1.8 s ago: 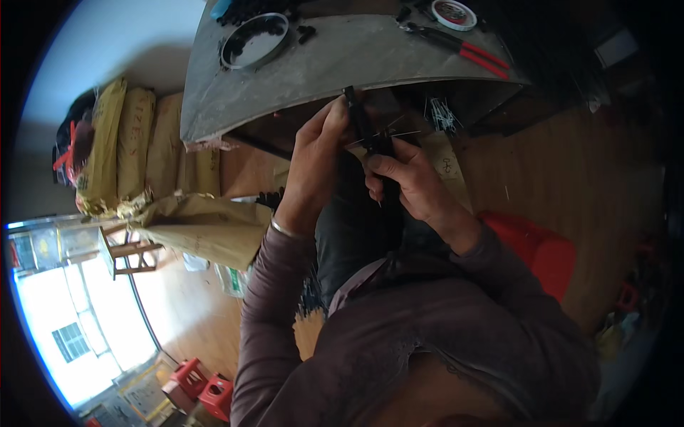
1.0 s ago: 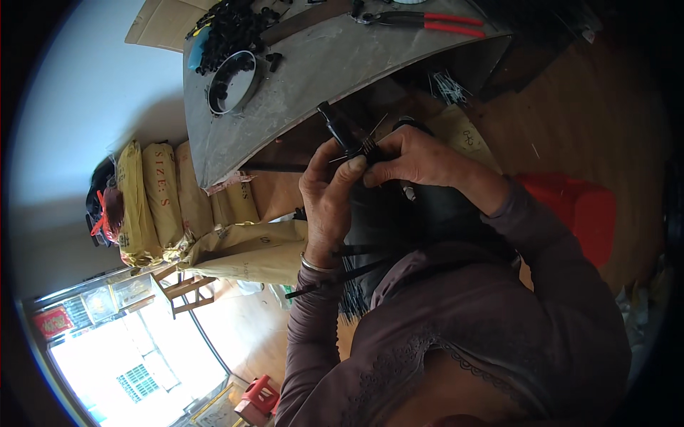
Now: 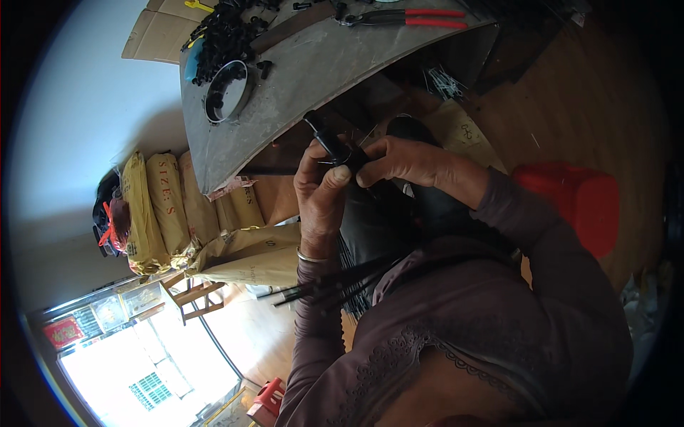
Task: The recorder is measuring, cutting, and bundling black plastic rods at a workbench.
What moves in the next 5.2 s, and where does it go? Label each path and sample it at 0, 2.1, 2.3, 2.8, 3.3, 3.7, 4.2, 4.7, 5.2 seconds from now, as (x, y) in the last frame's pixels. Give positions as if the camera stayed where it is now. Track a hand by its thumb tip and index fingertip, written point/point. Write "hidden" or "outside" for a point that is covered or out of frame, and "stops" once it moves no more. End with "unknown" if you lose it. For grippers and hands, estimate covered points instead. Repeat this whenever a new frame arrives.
black umbrella frame (bundle of ribs on a shaft): (356, 169) (349, 155) (358, 160) (353, 168) (352, 171) (355, 170) (358, 170) (348, 161) (357, 168)
left hand: (346, 171)/(338, 148) (342, 139)/(330, 123) (347, 142)/(333, 123) (343, 142)/(335, 127) (337, 145)/(332, 127) (333, 132)/(355, 122) (330, 134)/(357, 124) (318, 131)/(340, 124) (322, 131)/(344, 124)
right hand: (359, 183)/(356, 182) (358, 146)/(362, 134) (359, 149)/(365, 151) (349, 162)/(361, 159) (351, 160)/(362, 154) (348, 165)/(349, 142) (353, 163)/(345, 138) (353, 137)/(351, 116) (362, 121)/(366, 120)

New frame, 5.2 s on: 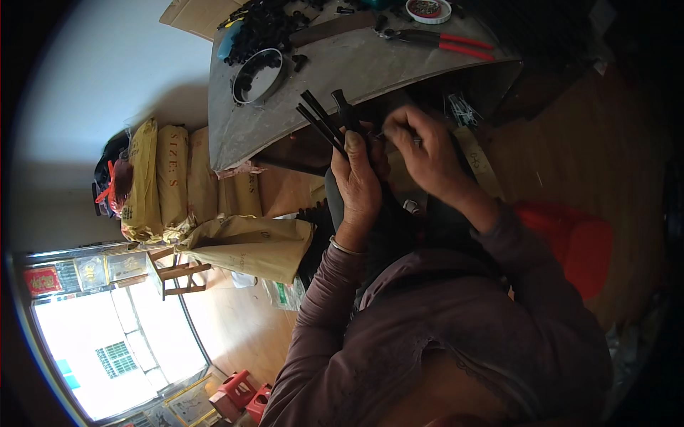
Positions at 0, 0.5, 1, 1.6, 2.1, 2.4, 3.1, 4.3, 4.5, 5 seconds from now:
black umbrella frame (bundle of ribs on a shaft): (374, 171) (376, 169) (363, 174) (365, 176) (363, 185) (363, 190) (358, 194) (367, 188) (371, 189) (368, 183)
red-handled cutting pliers: (438, 41) (438, 41) (448, 62) (434, 142) (435, 183) (433, 184) (436, 175) (438, 170) (439, 209) (433, 208)
left hand: (350, 130)/(370, 128) (361, 137)/(381, 131) (335, 131)/(359, 139) (340, 130)/(362, 139) (329, 145)/(369, 148) (333, 145)/(368, 155) (323, 149)/(364, 155) (335, 143)/(377, 150) (336, 144)/(385, 150) (338, 137)/(385, 155)
right hand: (388, 129)/(390, 129) (437, 57)/(445, 56) (442, 78)/(450, 73) (443, 146)/(444, 135) (444, 194)/(443, 193) (450, 216)/(443, 207) (453, 191)/(430, 155) (455, 184)/(444, 162) (441, 208)/(441, 233) (431, 204)/(443, 238)

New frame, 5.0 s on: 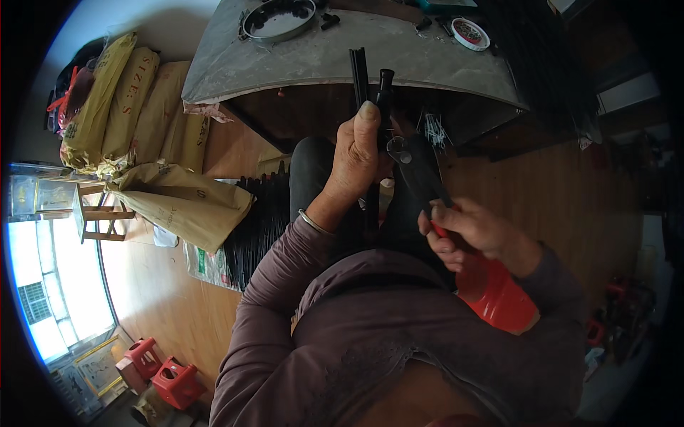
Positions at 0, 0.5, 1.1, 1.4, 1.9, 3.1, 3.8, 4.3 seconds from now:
red-handled cutting pliers: (433, 205) (459, 168) (462, 134) (462, 125) (443, 158) (440, 174) (427, 201) (439, 209)
left hand: (367, 101)/(397, 139) (381, 103)/(402, 136) (363, 97)/(385, 136) (368, 98)/(390, 140) (370, 112)/(390, 134) (380, 101)/(396, 127) (371, 103)/(389, 131) (383, 111)/(398, 139)
right hand: (436, 200)/(430, 238) (460, 188)/(469, 175) (484, 137)/(489, 123) (483, 123)/(488, 113) (451, 170)/(461, 153) (439, 186)/(445, 164) (428, 221)/(429, 206) (463, 228)/(453, 240)

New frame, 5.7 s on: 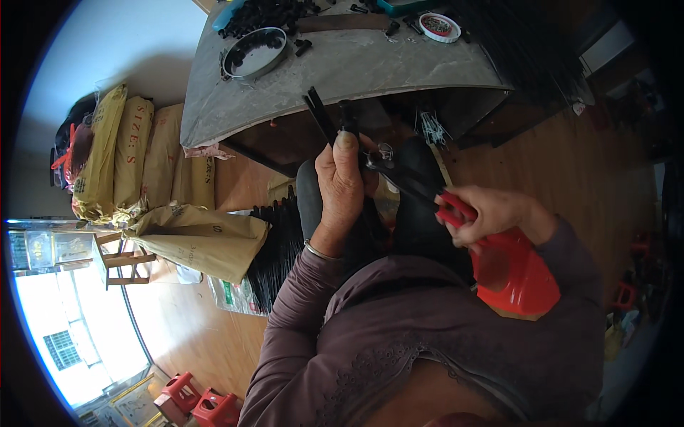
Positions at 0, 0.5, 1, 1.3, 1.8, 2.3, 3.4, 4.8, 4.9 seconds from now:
black umbrella frame (bundle of ribs on a shaft): (360, 181) (367, 179) (364, 173) (362, 171) (364, 170) (363, 165) (373, 147) (346, 181) (345, 182)
red-handled cutting pliers: (433, 196) (426, 215) (432, 203) (430, 201) (434, 196) (434, 191) (428, 17) (345, 106) (352, 107)
left hand: (340, 131)/(374, 151) (345, 126)/(378, 148) (344, 120)/(382, 151) (343, 120)/(382, 150) (342, 118)/(381, 145) (344, 113)/(381, 142) (361, 97)/(382, 114) (316, 140)/(345, 128) (315, 138)/(345, 124)
right hand: (456, 237)/(444, 226) (437, 224)/(415, 242) (437, 209)/(423, 227) (435, 205)/(427, 231) (437, 196)/(434, 228) (428, 199)/(442, 227) (434, 25)/(437, 20) (342, 115)/(350, 116) (343, 117)/(351, 115)

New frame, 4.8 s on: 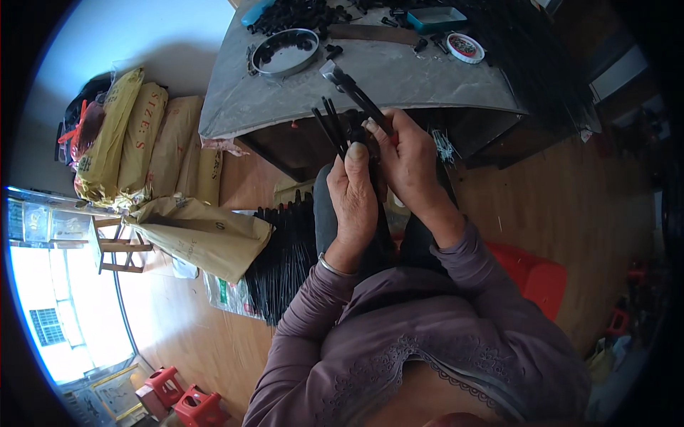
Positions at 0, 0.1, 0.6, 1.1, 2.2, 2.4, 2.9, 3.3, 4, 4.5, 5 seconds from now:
black umbrella frame (bundle of ribs on a shaft): (372, 187) (371, 188) (369, 183) (372, 183) (377, 186) (375, 181) (375, 180) (375, 180) (372, 183) (365, 177) (382, 176)
red-handled cutting pliers: (376, 114) (382, 116) (402, 128) (414, 118) (419, 113) (407, 127) (403, 129) (405, 128) (386, 180) (444, 190) (453, 205)
left hand: (349, 143)/(373, 135) (349, 142)/(374, 132) (350, 136)/(376, 128) (354, 137)/(386, 134) (361, 139)/(387, 135) (358, 135)/(381, 129) (357, 134)/(385, 128) (363, 136)/(384, 131) (358, 140)/(382, 135) (348, 125)/(389, 150) (372, 125)/(404, 157)
right hand: (373, 123)/(379, 125) (374, 125)/(380, 124) (383, 141)/(388, 161) (400, 120)/(392, 128) (396, 124)/(393, 134) (390, 139)/(388, 155) (386, 141)/(383, 155) (388, 140)/(386, 154) (381, 173)/(384, 156) (451, 205)/(436, 193) (455, 218)/(439, 215)

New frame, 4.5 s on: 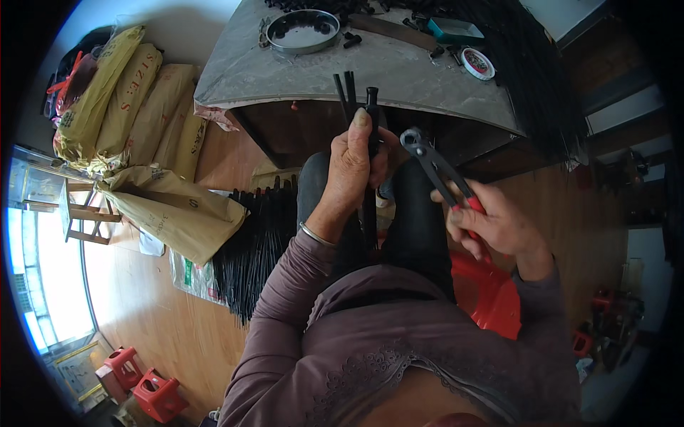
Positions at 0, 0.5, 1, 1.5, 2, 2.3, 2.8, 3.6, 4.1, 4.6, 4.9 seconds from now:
black umbrella frame (bundle of ribs on a shaft): (370, 169) (389, 170) (381, 168) (382, 166) (392, 167) (397, 167) (399, 164) (330, 99) (475, 175) (391, 169) (391, 178)
red-handled cutting pliers: (455, 192) (461, 208) (454, 203) (451, 199) (473, 190) (480, 190) (477, 188) (450, 86) stops
left hand: (364, 112)/(397, 145) (389, 117)/(411, 154) (376, 112)/(398, 143) (377, 110)/(399, 140) (390, 113)/(410, 142) (395, 111)/(414, 144) (400, 112)/(417, 145) (232, 29)/(268, 44) (442, 172)/(443, 169) (403, 126)/(402, 116) (396, 129)/(389, 133)
right hand: (455, 208)/(439, 195) (456, 222)/(439, 217) (443, 214)/(429, 211) (441, 209)/(429, 195) (467, 212)/(449, 199) (472, 214)/(455, 204) (472, 210)/(462, 202) (407, 167)/(402, 159) (480, 163)/(469, 164) (376, 168)/(388, 164) (391, 154)/(393, 148)

